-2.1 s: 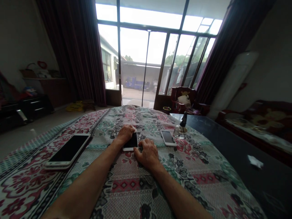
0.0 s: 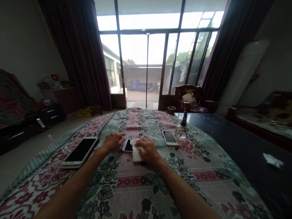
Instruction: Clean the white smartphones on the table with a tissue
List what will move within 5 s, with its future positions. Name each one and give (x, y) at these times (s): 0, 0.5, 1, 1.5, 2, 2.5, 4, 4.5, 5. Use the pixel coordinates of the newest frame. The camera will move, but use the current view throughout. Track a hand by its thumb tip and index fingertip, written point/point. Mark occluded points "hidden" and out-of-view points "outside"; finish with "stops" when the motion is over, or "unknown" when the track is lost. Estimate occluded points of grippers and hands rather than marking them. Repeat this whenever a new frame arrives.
white tissue: (136, 151) (138, 146) (141, 144) (147, 146) (149, 144) (145, 145) (145, 157) stops
small white smartphone: (129, 145) (132, 146) (134, 145) (135, 145) (131, 141) (130, 138) (128, 140) (130, 142) (132, 143)
left hand: (124, 140)/(127, 136) (129, 154)/(133, 138) (136, 153)/(137, 137) (139, 151)/(140, 136) (135, 148)/(138, 134) (132, 145)/(137, 132) (131, 146)/(134, 133) (132, 148)/(137, 135) (132, 150)/(138, 137)
right hand: (140, 148)/(134, 148) (144, 150)/(138, 143) (143, 146)/(143, 145) (147, 143)/(146, 141) (147, 138)/(145, 137) (142, 135)/(141, 135) (139, 139)/(137, 139) (141, 138)/(140, 139) (143, 138)/(142, 139)

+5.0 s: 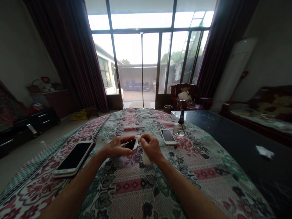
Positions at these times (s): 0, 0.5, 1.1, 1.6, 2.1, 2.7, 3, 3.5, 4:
white tissue: (146, 157) (144, 158) (144, 160) (149, 156) (150, 169) (147, 155) (151, 162) stops
small white smartphone: (129, 144) (127, 144) (127, 144) (128, 146) (117, 155) (113, 158) (111, 159) (113, 158) (115, 153)
left hand: (130, 152)/(136, 138) (128, 150)/(134, 137) (129, 150)/(133, 137) (134, 150)/(131, 138) (123, 143)/(124, 142) (109, 160)/(112, 159) (108, 161)/(112, 159) (109, 163)/(114, 158) (110, 161)/(113, 152)
right hand: (141, 139)/(140, 140) (139, 139)/(138, 140) (138, 141)/(137, 142) (144, 140)/(146, 147) (133, 147)/(132, 153) (122, 163)/(120, 159) (119, 164)/(119, 159) (120, 170)/(122, 160) (124, 167)/(124, 159)

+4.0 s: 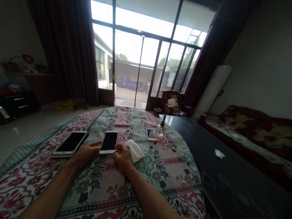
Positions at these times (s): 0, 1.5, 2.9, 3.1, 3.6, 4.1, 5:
small white smartphone: (109, 142) (152, 133) stops
left hand: (104, 148)/(106, 142) (150, 137)/(150, 135) (127, 145)/(131, 141) (131, 147)/(133, 146) (87, 138)/(83, 133) (79, 144)/(71, 138) (96, 146)/(89, 137)
right hand: (115, 153)/(115, 147) (158, 139)/(158, 137) (139, 148)/(135, 147) (137, 151)/(134, 150) (136, 152)/(135, 149) stops

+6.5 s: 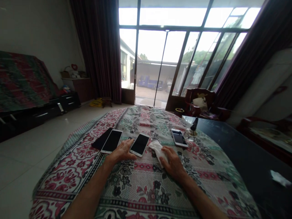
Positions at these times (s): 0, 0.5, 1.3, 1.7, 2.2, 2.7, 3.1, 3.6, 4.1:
white tissue: (158, 150) (157, 150) (145, 143) (149, 143) (143, 143) (149, 141) (141, 142) (143, 138) (149, 136)
white smartphone: (140, 145) (144, 144) stops
left hand: (135, 157)/(137, 141) (143, 154)/(141, 139) (144, 153)/(143, 142) (144, 153)/(143, 142) (144, 153)/(141, 142) (143, 153)/(142, 142) (138, 152)/(141, 144) (138, 152)/(141, 143) (139, 152)/(141, 141)
right hand: (162, 156)/(161, 150) (158, 150)/(157, 144) (151, 145)/(146, 142) (146, 135)/(143, 136) (147, 146)/(142, 147) (146, 134)/(144, 135) (145, 146)/(141, 146) (147, 140)/(143, 141) (153, 140)/(150, 140)

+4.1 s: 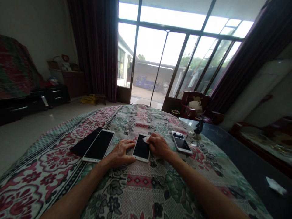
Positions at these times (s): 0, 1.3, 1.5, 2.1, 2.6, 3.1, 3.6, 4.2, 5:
white tissue: (146, 139) (135, 148) (135, 148) (138, 140) (134, 153) (148, 148) (146, 155) (144, 146) (138, 145)
right hand: (151, 143)/(147, 144) (141, 154)/(136, 153) (142, 152)/(137, 152) (143, 143)/(139, 144) (141, 158)/(135, 158) (155, 153)/(148, 153) (153, 156)/(147, 159) (149, 149)/(143, 150) (142, 149)/(138, 149)

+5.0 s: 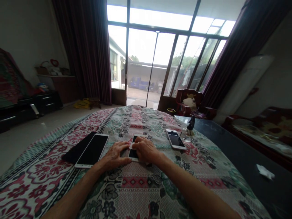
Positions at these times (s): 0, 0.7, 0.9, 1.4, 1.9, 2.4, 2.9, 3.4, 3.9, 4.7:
white tissue: (132, 146) (131, 147) (130, 147) (132, 150) (134, 152) (136, 154) (149, 157) (131, 157) (139, 149) (143, 143)
right hand: (137, 150)/(133, 150) (136, 142)/(132, 143) (135, 152)/(129, 151) (138, 154)/(132, 155) (145, 138)/(140, 138) (142, 157)/(136, 158) (142, 139)/(137, 138) (137, 159)/(131, 162) (145, 152)/(139, 154) (148, 145)/(143, 147)

